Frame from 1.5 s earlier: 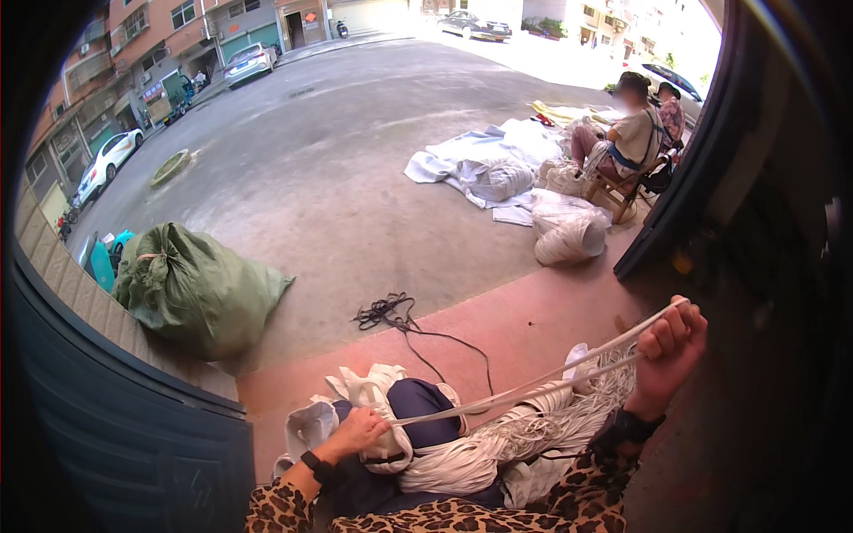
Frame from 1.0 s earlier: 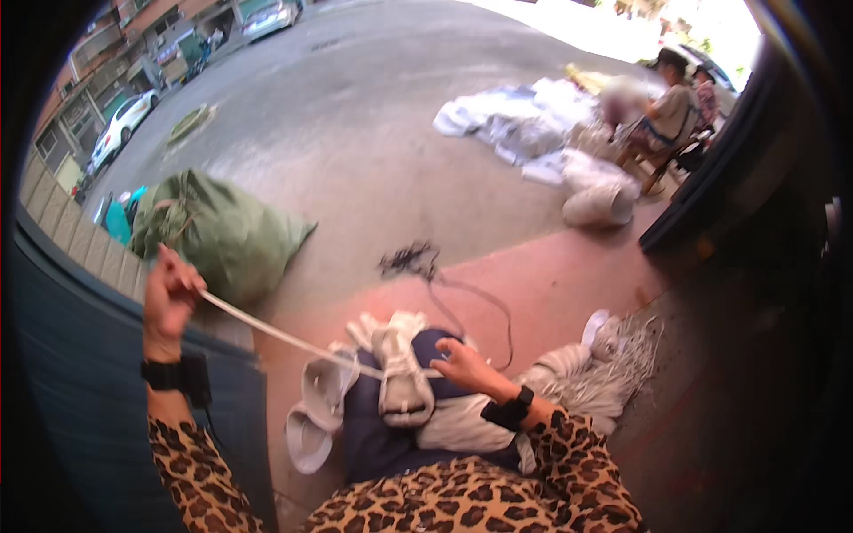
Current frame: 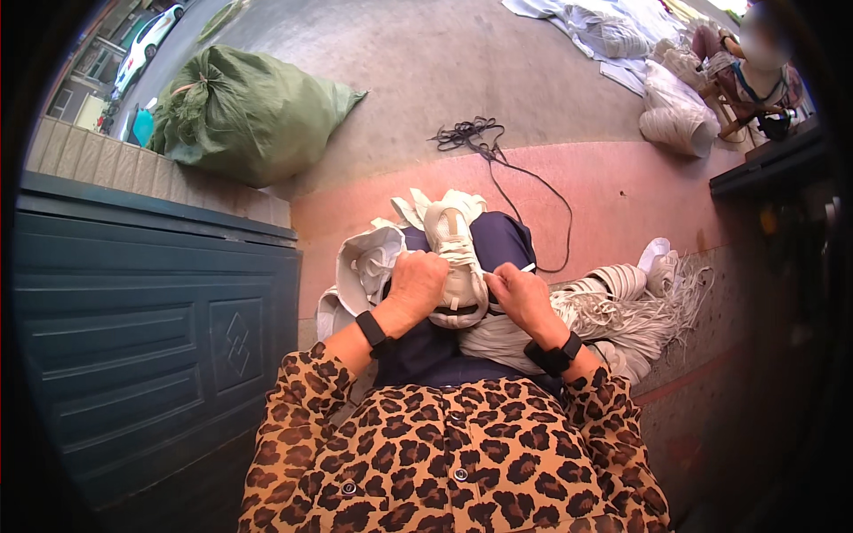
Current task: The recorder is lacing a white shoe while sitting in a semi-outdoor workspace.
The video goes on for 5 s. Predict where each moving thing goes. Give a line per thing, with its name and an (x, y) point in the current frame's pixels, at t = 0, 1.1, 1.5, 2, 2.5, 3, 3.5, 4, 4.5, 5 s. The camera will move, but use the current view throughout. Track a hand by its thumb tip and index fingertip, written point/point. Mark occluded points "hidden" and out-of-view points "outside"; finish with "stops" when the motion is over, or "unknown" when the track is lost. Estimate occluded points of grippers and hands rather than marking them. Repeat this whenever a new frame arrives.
left hand: (443, 273)/(439, 275) (450, 268)/(459, 253) (451, 265)/(462, 235) (450, 262)/(457, 234) (441, 277)/(444, 250) (465, 265)/(460, 261) (451, 293)/(448, 290) stops
right hand: (489, 278)/(500, 283) (480, 276)/(476, 272) (478, 271)/(472, 261) (457, 266)/(457, 250) (459, 274)/(456, 262) (479, 259)/(483, 245) (468, 272)/(469, 270) (463, 275)/(464, 268) (471, 284)/(462, 270) (474, 279)/(465, 266)

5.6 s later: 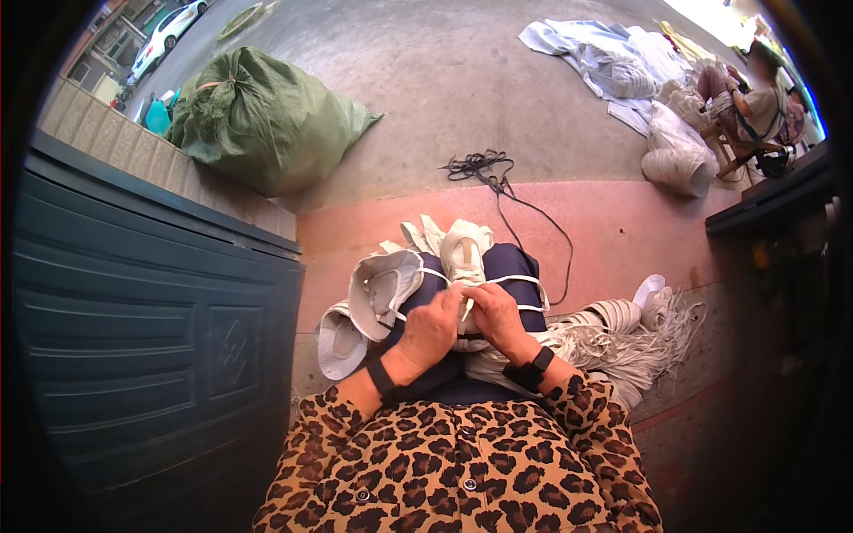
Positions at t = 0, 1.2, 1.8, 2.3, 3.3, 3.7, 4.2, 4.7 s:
white shoelace: (465, 282) (468, 292) (468, 291) (466, 290) (469, 286) (499, 285) (500, 290) (465, 288)
left hand: (451, 313)/(462, 290) (295, 253)/(295, 253) (237, 231)/(240, 226) (433, 301)/(435, 300) (453, 303)/(448, 294) (501, 282)/(504, 259) (502, 270)/(500, 260) (438, 290)/(444, 266)
right hand: (475, 304)/(467, 296) (654, 292)/(647, 288) (625, 272)/(618, 270) (497, 301)/(498, 298) (496, 306)/(496, 295) (492, 306)/(492, 294) (588, 248)/(584, 249) (474, 311)/(474, 307)

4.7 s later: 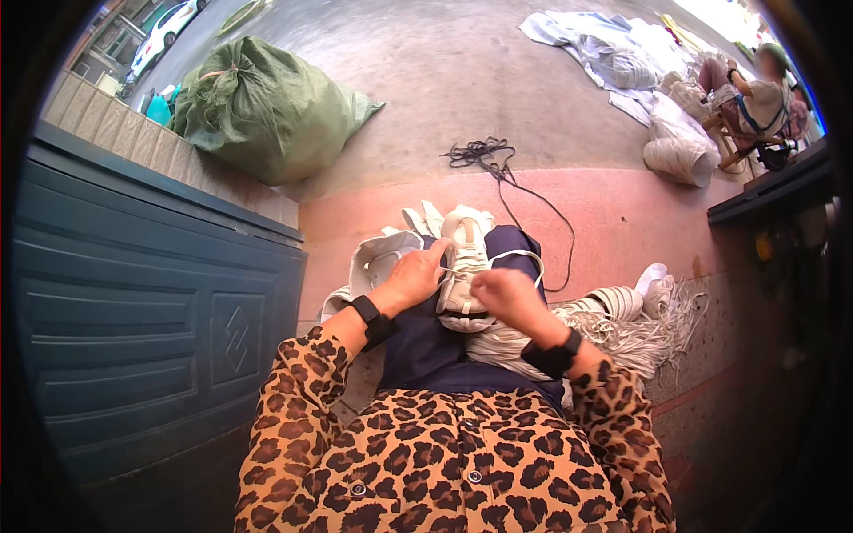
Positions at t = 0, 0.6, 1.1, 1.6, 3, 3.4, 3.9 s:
white shoelace: (467, 268) (461, 266) (485, 274) (469, 265) stops
left hand: (439, 271)/(445, 246) (442, 257)/(445, 248) (497, 285)/(510, 267) (319, 180)/(319, 184) (442, 281)/(436, 284) (449, 282)/(441, 284) (464, 280)/(456, 278)
right hand: (475, 291)/(475, 287) (458, 291)/(463, 291) (757, 79)/(772, 150) (571, 245)/(566, 233) (492, 284)/(500, 284) (492, 286)/(500, 285) (501, 283)/(500, 280)

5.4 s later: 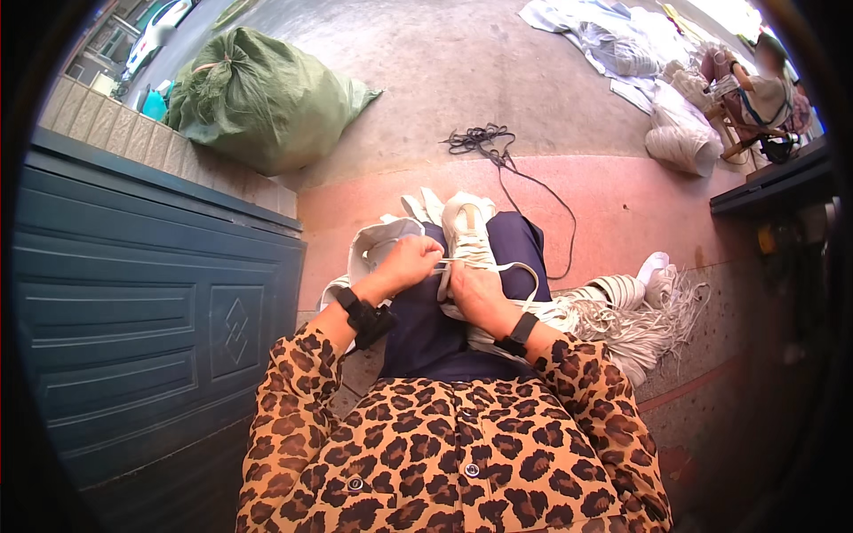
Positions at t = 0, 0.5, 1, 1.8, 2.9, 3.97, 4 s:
white shoe upper: (469, 259) (470, 269) (471, 264) (470, 261) (475, 255) (466, 219) (466, 219)
white shoelace: (468, 256) (489, 237) (472, 259) (469, 256) (472, 247) (478, 236) (478, 236)
white shoe upper: (380, 249) (380, 249) (380, 249) (380, 249) (380, 249) (354, 226) (358, 224)
left hand: (442, 253)/(440, 254) (495, 273)/(506, 267) (393, 218)/(392, 220) (440, 278)/(437, 280) (466, 290)/(465, 280) (357, 285)/(346, 267) (354, 293)/(344, 275)
right hand: (453, 278)/(457, 276) (591, 117)/(586, 163) (515, 275)/(512, 277) (499, 281)/(502, 280) (494, 284)/(495, 281) (409, 269)/(407, 285) (408, 264)/(405, 284)

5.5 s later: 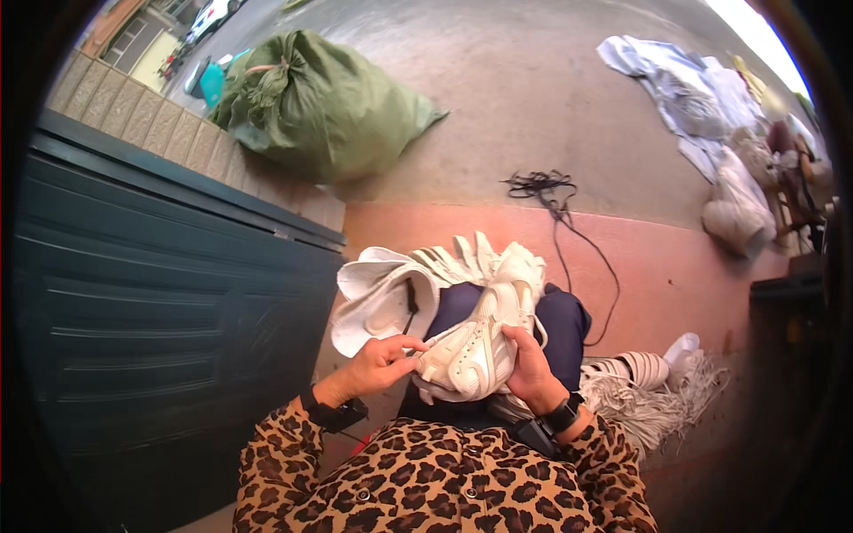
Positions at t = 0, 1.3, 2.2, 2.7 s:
white shoe upper: (469, 354) (493, 328) (503, 349) (495, 300)
left hand: (414, 365)/(424, 355) (460, 385)/(478, 377) (485, 375)/(469, 349) (470, 322)/(466, 315)
right hand: (503, 329)/(487, 323) (534, 349)/(505, 352) (511, 377)/(530, 356) (515, 328)/(521, 315)

